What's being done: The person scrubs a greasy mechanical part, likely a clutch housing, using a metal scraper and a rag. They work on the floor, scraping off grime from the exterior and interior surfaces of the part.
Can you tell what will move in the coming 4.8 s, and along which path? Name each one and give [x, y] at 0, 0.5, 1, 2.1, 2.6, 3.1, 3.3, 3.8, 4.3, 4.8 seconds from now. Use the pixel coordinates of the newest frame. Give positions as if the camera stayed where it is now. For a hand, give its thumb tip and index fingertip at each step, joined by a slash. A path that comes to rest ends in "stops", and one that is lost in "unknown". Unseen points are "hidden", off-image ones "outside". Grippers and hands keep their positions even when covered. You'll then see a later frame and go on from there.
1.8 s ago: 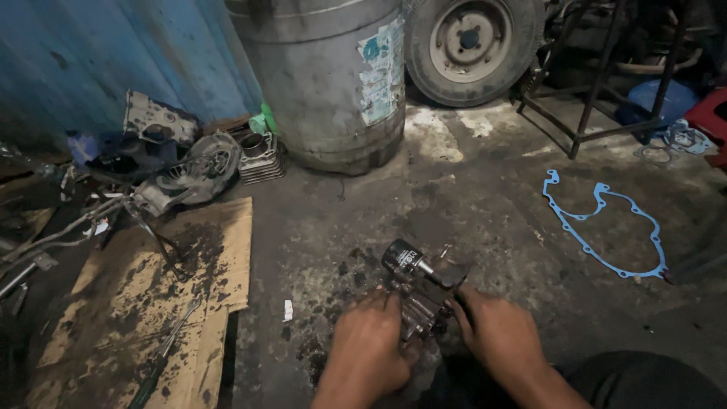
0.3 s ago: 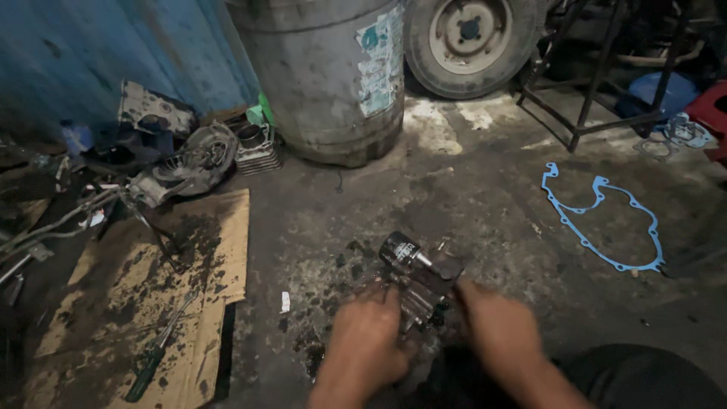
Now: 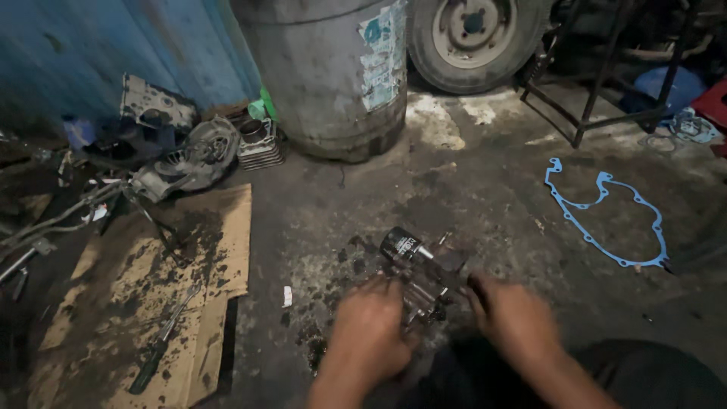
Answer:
flat metal scraper blade: [458, 284] [459, 281] [454, 302] [492, 298] [459, 297] [460, 289] [450, 295] [465, 291] [471, 291] [482, 299]
left hand: [411, 335]/[396, 293] [413, 336]/[398, 283] [412, 335]/[394, 287] [409, 334]/[390, 284] [409, 337]/[391, 281] [414, 342]/[396, 280] [417, 343]/[399, 289] [422, 347]/[405, 292] [422, 349]/[407, 289] [420, 342]/[404, 285]
right hand: [470, 297]/[472, 281] [478, 299]/[478, 281] [453, 297]/[447, 292] [486, 290]/[485, 283] [461, 299]/[470, 299] [463, 296]/[474, 289] [456, 298]/[459, 293] [470, 302]/[482, 298] [469, 302]/[484, 293] [480, 296]/[495, 305]

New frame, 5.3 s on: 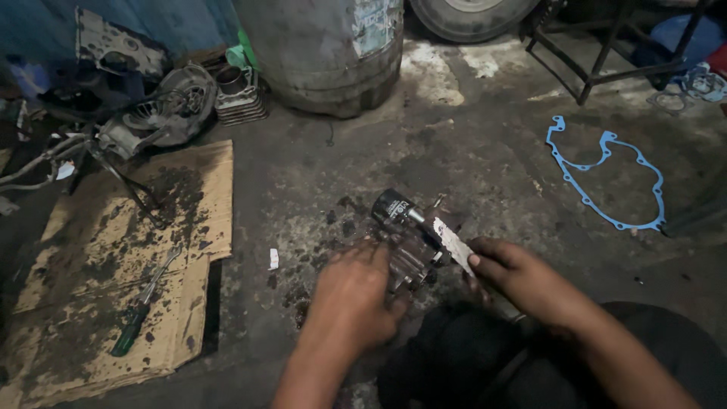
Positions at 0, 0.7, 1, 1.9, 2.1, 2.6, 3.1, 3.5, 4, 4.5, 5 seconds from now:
greasy clutch housing with black oil filter: [401, 256] [397, 253] [401, 248] [404, 244] stops
flat metal scraper blade: [467, 259] [455, 265] [452, 267] [447, 266] [447, 265] [444, 254] [454, 248] [455, 252] [469, 265] [465, 270] [422, 240]
left hand: [400, 303]/[382, 245] [408, 275]/[380, 229] [403, 277]/[393, 225] [405, 275]/[394, 220] [405, 274]/[394, 219] [428, 266]/[408, 232] [448, 277]/[425, 261] [451, 288]/[435, 279] [461, 292]/[454, 284] [453, 298]/[444, 289] [419, 281]/[410, 273]
right hand: [468, 261]/[457, 260] [455, 262]/[443, 263] [450, 260]/[437, 258] [445, 258]/[433, 264] [445, 258]/[433, 258] [445, 255]/[432, 258] [460, 247]/[447, 238] [473, 242]/[463, 234] [501, 222]/[483, 203] [607, 198]/[591, 184] [541, 232]/[543, 196]

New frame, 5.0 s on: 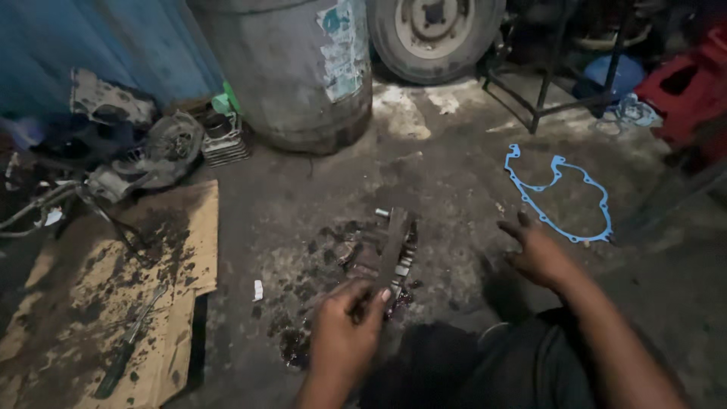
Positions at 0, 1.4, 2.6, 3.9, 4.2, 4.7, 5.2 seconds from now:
greasy clutch housing with black oil filter: [369, 266] [370, 272] [379, 293] [380, 296] [362, 294] [358, 296] [367, 298]
flat metal scraper blade: [387, 260] [450, 256] [448, 247] [464, 243] [446, 251] [475, 229] [453, 254]
left hand: [386, 296]/[379, 290] [356, 240]/[345, 228] [353, 331]/[358, 306] [363, 297]/[319, 277] [338, 299]/[294, 271] [330, 299]/[309, 290] [344, 308]/[302, 283]
right hand: [501, 250]/[499, 217] [441, 268]/[446, 250] [439, 257]/[449, 232] [444, 248]/[424, 276] [435, 264]/[407, 272] [468, 237]/[473, 233] [456, 261]/[458, 238]

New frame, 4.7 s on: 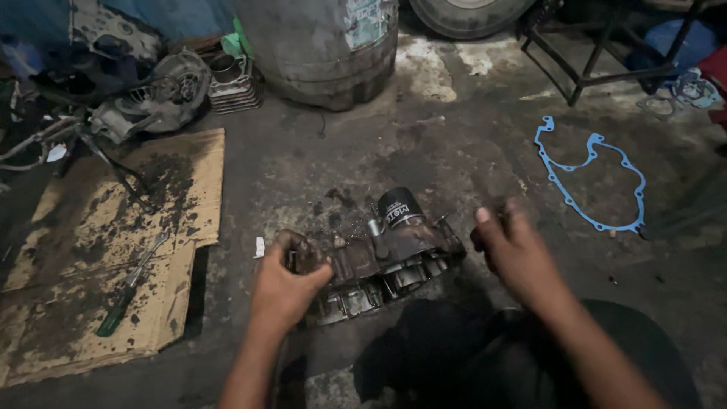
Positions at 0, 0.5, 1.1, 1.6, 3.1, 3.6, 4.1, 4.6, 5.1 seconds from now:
flat metal scraper blade: [492, 207] [464, 233] [456, 248] [450, 248] [451, 249] [437, 241] [447, 242] [441, 240] [452, 229]
left hand: [327, 267]/[307, 255] [340, 279]/[299, 248] [343, 272]/[300, 250] [334, 269]/[292, 251] [362, 276]/[320, 253] [358, 271]/[319, 253] [357, 269]/[321, 255] [355, 268]/[310, 245] [361, 267]/[320, 252]
right hand: [483, 215]/[488, 211] [467, 241]/[472, 216] [451, 254]/[465, 251] [477, 275]/[454, 250] [457, 288]/[447, 250] [447, 271]/[437, 243] [448, 279]/[441, 250] [444, 266]/[444, 244] [460, 236]/[468, 231]

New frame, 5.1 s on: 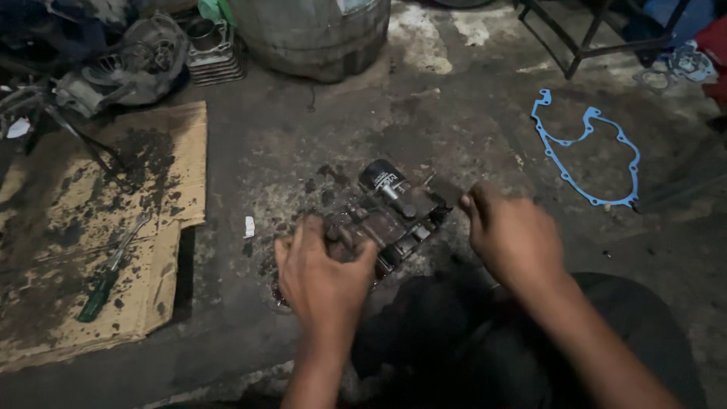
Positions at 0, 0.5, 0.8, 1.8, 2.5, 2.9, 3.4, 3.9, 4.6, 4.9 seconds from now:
greasy clutch housing with black oil filter: [363, 228] [371, 233] [375, 234] [375, 231] [377, 229] [377, 231] [373, 232] [376, 234] [385, 229] [386, 225]
flat metal scraper blade: [459, 198] [488, 209] [483, 202] [452, 212] [464, 201] [461, 217] [472, 212] [465, 218] [469, 214] [463, 208]
left hand: [368, 238]/[324, 224] [380, 248]/[340, 224] [383, 245]/[340, 218] [382, 233]/[338, 211] [387, 243]/[345, 217] [387, 237]/[339, 209] [387, 237]/[341, 215] [395, 242]/[341, 208] [399, 246]/[355, 209] [401, 242]/[354, 206]
right hand: [468, 204]/[475, 200] [485, 214]/[495, 211] [486, 216]/[490, 211] [472, 231]/[467, 218] [477, 219]/[478, 213] [487, 239]/[472, 216] [475, 223]/[467, 200] [471, 231]/[473, 213] [476, 230]/[473, 219] [472, 238]/[469, 211]

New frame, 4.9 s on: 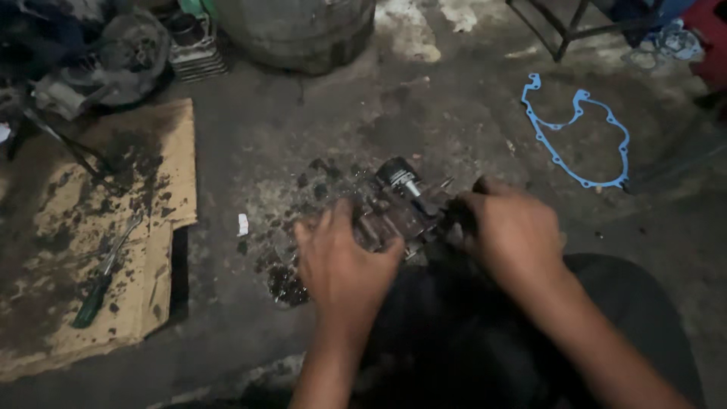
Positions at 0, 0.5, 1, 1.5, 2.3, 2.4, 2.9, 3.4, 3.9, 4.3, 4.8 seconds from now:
greasy clutch housing with black oil filter: [378, 223] [378, 232] [377, 231] [378, 233] [386, 236] [387, 238] [391, 246] [390, 250] [389, 254] [384, 251] [390, 252]
flat metal scraper blade: [454, 202] [459, 222] [457, 216] [454, 214] [475, 220] [473, 222] [483, 231] [467, 241] [482, 247] [467, 240] [479, 241]
left hand: [394, 239]/[345, 205] [396, 244]/[342, 201] [390, 242]/[338, 205] [387, 243]/[338, 206] [387, 255]/[351, 210] [387, 256]/[351, 212] [390, 268]/[363, 221] [387, 271]/[361, 222] [388, 272]/[361, 225] [383, 272]/[357, 223] [390, 271]/[365, 226]
right hand: [465, 232]/[460, 205] [460, 251]/[458, 217] [477, 240]/[463, 217] [479, 246]/[453, 209] [472, 233]/[466, 209] [474, 238]/[468, 216] [477, 247]/[473, 222] [476, 259]/[456, 237] [481, 264]/[466, 244] [467, 260]/[457, 242] [477, 256]/[461, 238]

